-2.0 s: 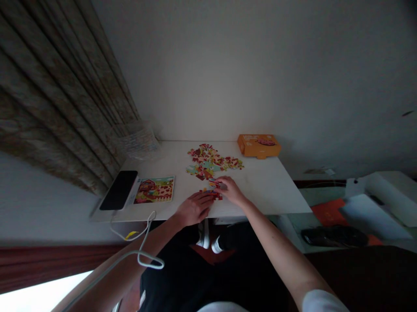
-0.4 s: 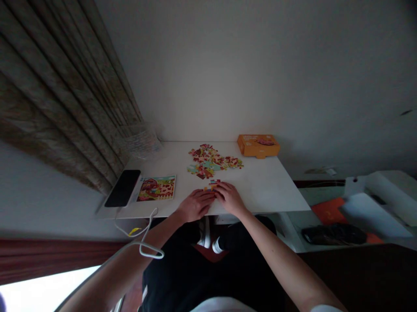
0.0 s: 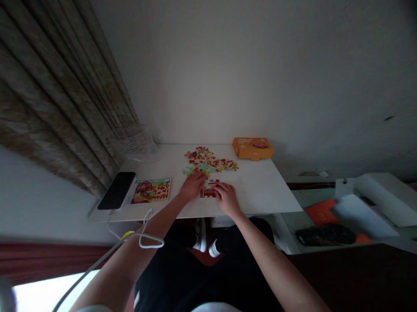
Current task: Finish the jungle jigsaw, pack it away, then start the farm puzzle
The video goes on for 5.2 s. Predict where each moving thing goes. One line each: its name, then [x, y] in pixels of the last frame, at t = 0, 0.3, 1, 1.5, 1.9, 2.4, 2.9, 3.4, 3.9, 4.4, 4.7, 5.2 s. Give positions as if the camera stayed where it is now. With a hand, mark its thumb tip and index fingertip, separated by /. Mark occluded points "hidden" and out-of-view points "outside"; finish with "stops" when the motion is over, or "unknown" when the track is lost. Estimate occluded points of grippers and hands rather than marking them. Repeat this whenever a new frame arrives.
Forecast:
red and white barn puzzle piece: hidden hidden hidden hidden [198, 145] [199, 144] [196, 175] [199, 179] [203, 182] stops
left hand: [203, 182]/[208, 179] [196, 177]/[200, 173] [191, 177]/[192, 172] [195, 164]/[195, 158] [201, 151]/[197, 146] [201, 146]/[200, 145] [196, 180]/[194, 174] [199, 187]/[199, 176] [201, 187]/[201, 180] [200, 187]/[204, 182] [209, 194]/[213, 189] [208, 199]/[213, 191]
right hand: [216, 192]/[211, 188] [216, 192]/[210, 188] [221, 179]/[219, 175] [221, 168]/[221, 163] [220, 168]/[222, 164] [220, 168]/[222, 164] [220, 167]/[223, 163] [213, 183]/[213, 176] [210, 192]/[209, 183] stops

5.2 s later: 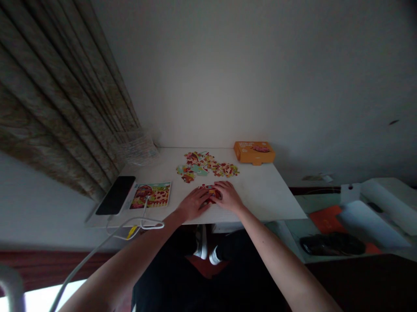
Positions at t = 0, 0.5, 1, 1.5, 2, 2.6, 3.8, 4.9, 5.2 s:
left hand: [209, 204]/[213, 196] [205, 204]/[212, 197] [205, 193]/[209, 189] [216, 170]/[218, 165] [200, 175]/[201, 172] [216, 172]/[218, 165] [199, 174]/[199, 167] [194, 184]/[197, 178] [187, 178]/[192, 170]
right hand: [211, 197]/[210, 188] [221, 177]/[224, 172] [219, 178]/[218, 173] [222, 173]/[223, 168] [218, 175]/[219, 171] [219, 173]/[220, 168] [218, 174]/[220, 171] [218, 174]/[223, 169] [219, 174]/[223, 170]

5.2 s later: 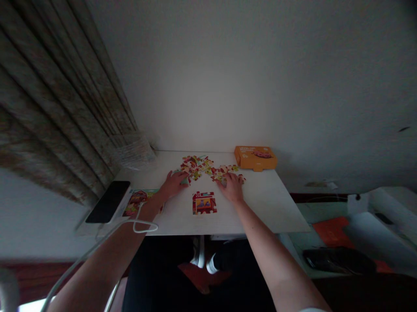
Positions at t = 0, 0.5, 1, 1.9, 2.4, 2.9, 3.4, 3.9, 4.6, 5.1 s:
mint green puzzle piece with red corner: [185, 180] [191, 179] [207, 186] [154, 270] outside [191, 264] [207, 181] [212, 182] [218, 187] [217, 188]
left hand: [185, 184]/[190, 176] [193, 173]/[188, 168] [203, 183]/[198, 182] [186, 188]/[192, 175] [193, 189]/[196, 187] [194, 193]/[195, 185] [199, 207]/[201, 200] [202, 209]/[204, 202] [202, 209]/[205, 205] [193, 194]/[197, 190]
right hand: [218, 180]/[223, 176] [222, 179]/[224, 176] [206, 187]/[205, 188] [169, 275]/[172, 263] outside [203, 267]/[184, 268] [211, 181]/[212, 178] [214, 180]/[214, 178] [218, 189]/[217, 185] [217, 188]/[217, 186]

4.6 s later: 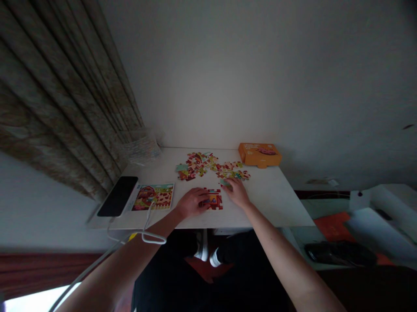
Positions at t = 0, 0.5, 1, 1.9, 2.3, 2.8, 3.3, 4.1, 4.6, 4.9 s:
red and yellow-green puzzle piece: hidden hidden hidden hidden [215, 162] [209, 157] [224, 182] [235, 177] [223, 189] [218, 194]
plain mint green puzzle piece: [182, 167] [182, 167] [178, 166] [174, 164] stops
left hand: [208, 204]/[211, 200] [200, 189]/[203, 185] [187, 175]/[185, 171] [217, 172]/[217, 164] [216, 170]/[218, 163] [206, 169]/[209, 160] [219, 186]/[222, 180] [206, 206]/[211, 198] [208, 209]/[213, 200] [208, 209]/[214, 199]
right hand: [223, 185]/[222, 181] [223, 184]/[222, 182] [222, 185]/[221, 182] [221, 185]/[220, 183] [221, 185]/[221, 183] [222, 185]/[221, 181] [223, 183]/[225, 184] [233, 177]/[235, 177] [223, 187]/[222, 181] [216, 191]/[212, 191]

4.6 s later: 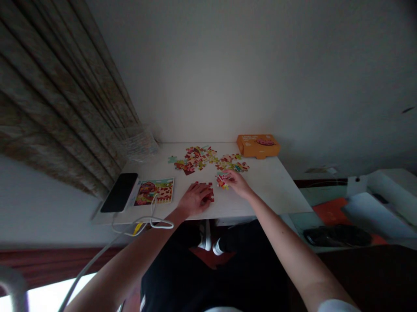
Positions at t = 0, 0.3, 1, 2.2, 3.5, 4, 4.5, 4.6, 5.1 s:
left hand: [208, 201]/[213, 193] [208, 201]/[214, 192] [209, 201]/[214, 189] [210, 201]/[216, 190] [211, 201]/[216, 190] [209, 199]/[215, 190] [203, 155]/[207, 149] [204, 152]/[207, 146] [206, 151]/[207, 146]
right hand: [222, 179]/[221, 173] [215, 184]/[211, 184] [217, 189]/[215, 186] [222, 176]/[220, 169] [217, 190]/[212, 183] [220, 183]/[220, 180] [225, 177]/[226, 175] stops

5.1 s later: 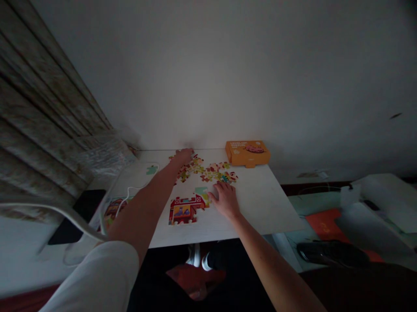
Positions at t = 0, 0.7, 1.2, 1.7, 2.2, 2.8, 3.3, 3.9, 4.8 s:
mint puzzle piece with red roof edge: [194, 154] [194, 158] [178, 192] [181, 193] [180, 193] stops
left hand: [192, 159]/[194, 154] [192, 159]/[191, 151] [172, 192]/[173, 185] [176, 192]/[181, 192] [186, 217]/[188, 200] [188, 222]/[189, 205] [187, 220]/[189, 206] [185, 216]/[188, 206] [183, 213]/[188, 206]
right hand: [209, 192]/[212, 188] [209, 192]/[213, 188] [202, 207]/[202, 194] [202, 206]/[202, 193] [201, 207]/[202, 193] [207, 195]/[207, 190] [174, 182]/[172, 176] [165, 183]/[162, 172] [217, 178]/[217, 172]

